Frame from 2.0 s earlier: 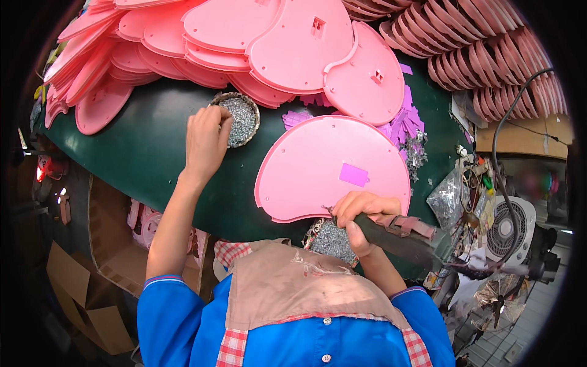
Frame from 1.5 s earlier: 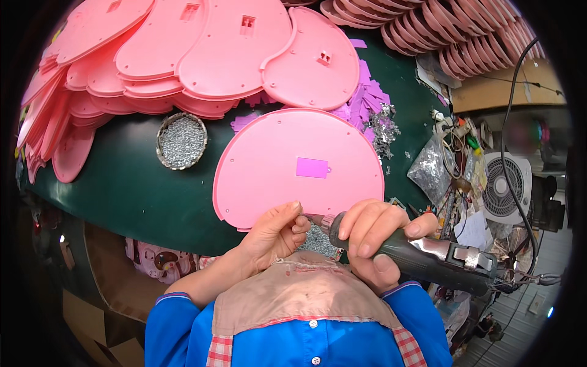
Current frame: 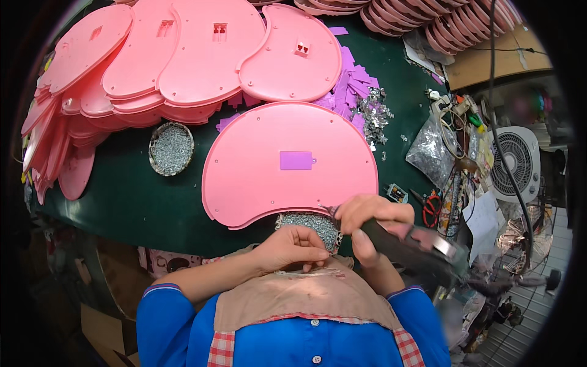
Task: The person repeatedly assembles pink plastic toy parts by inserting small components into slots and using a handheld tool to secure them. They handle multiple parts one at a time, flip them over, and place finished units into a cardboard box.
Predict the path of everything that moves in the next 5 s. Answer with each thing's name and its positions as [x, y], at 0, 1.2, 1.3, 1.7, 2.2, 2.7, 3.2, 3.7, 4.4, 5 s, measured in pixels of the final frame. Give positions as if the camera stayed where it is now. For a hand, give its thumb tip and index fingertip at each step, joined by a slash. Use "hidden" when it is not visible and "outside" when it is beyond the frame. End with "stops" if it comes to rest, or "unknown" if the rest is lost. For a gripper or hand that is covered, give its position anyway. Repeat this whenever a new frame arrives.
dark electric screwdriver: [413, 248] [402, 132] [404, 132] [452, 187] [432, 191] [437, 182] [444, 179] [454, 237] [461, 185] [476, 137]
pink toy unit with purple battery lid: [290, 161] [290, 161] [290, 161] [290, 161] [290, 161] [290, 161] [290, 161] [290, 161] [294, 177] hidden
left hand: [325, 251]/[320, 255] [317, 235]/[315, 231] [324, 213]/[320, 208] [353, 170]/[357, 164] [357, 174]/[357, 166] [377, 151]/[372, 143] [368, 158]/[363, 152] [363, 215]/[361, 205] [258, 150]/[231, 130] [145, 269]/[141, 272]
right hand: [345, 227]/[352, 228] [349, 112]/[372, 97] [355, 114]/[380, 94] [422, 170]/[452, 150] [387, 163]/[417, 152] [394, 160]/[420, 149] [410, 164]/[434, 151] [414, 214]/[438, 202] [435, 173]/[449, 164] [418, 44]/[428, 28]

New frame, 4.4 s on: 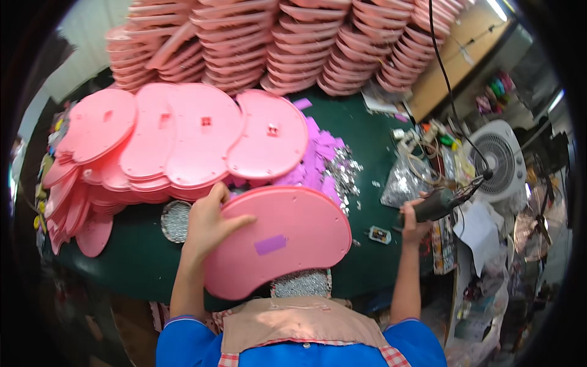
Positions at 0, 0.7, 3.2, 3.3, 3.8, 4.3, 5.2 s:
dark electric screwdriver: [433, 206] [430, 158] stops
pale pink toy shell with wiring: hidden hidden [252, 77] [225, 99] [260, 227] [250, 212] [250, 212]
pink plastic back cover: [202, 136] [202, 136] [202, 136] [202, 136] [200, 139] [158, 122] [167, 125]
left hand: [242, 219]/[220, 206] [159, 329]/[155, 332] [209, 143]/[191, 127] [190, 136]/[171, 121] [192, 124]/[172, 117] [137, 104]/[136, 96] [186, 145]/[176, 121]
right hand: [404, 205]/[416, 192] [341, 104]/[350, 83] [296, 102]/[295, 100] [287, 129]/[289, 125] [314, 253]/[312, 248] [261, 198]/[260, 197] [266, 199]/[257, 199]

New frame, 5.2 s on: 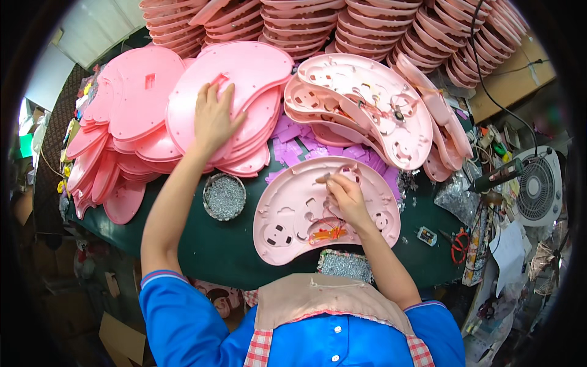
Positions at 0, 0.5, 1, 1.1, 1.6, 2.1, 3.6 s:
pink plastic back cover: [225, 87] [212, 90] [269, 185] [268, 182] [283, 180] [262, 189] [281, 188]
left hand: [242, 110]/[231, 82] [215, 100]/[214, 75] [247, 221]/[265, 188] [251, 226]/[264, 189] [268, 230]/[279, 176] [239, 191]/[260, 173] [272, 237]/[275, 191]
right hand: [329, 181]/[318, 179] [316, 175]/[306, 178] [295, 207]/[294, 210] [293, 205]/[293, 207] [303, 212]/[302, 208] [286, 226]/[285, 196] [292, 210]/[291, 216]

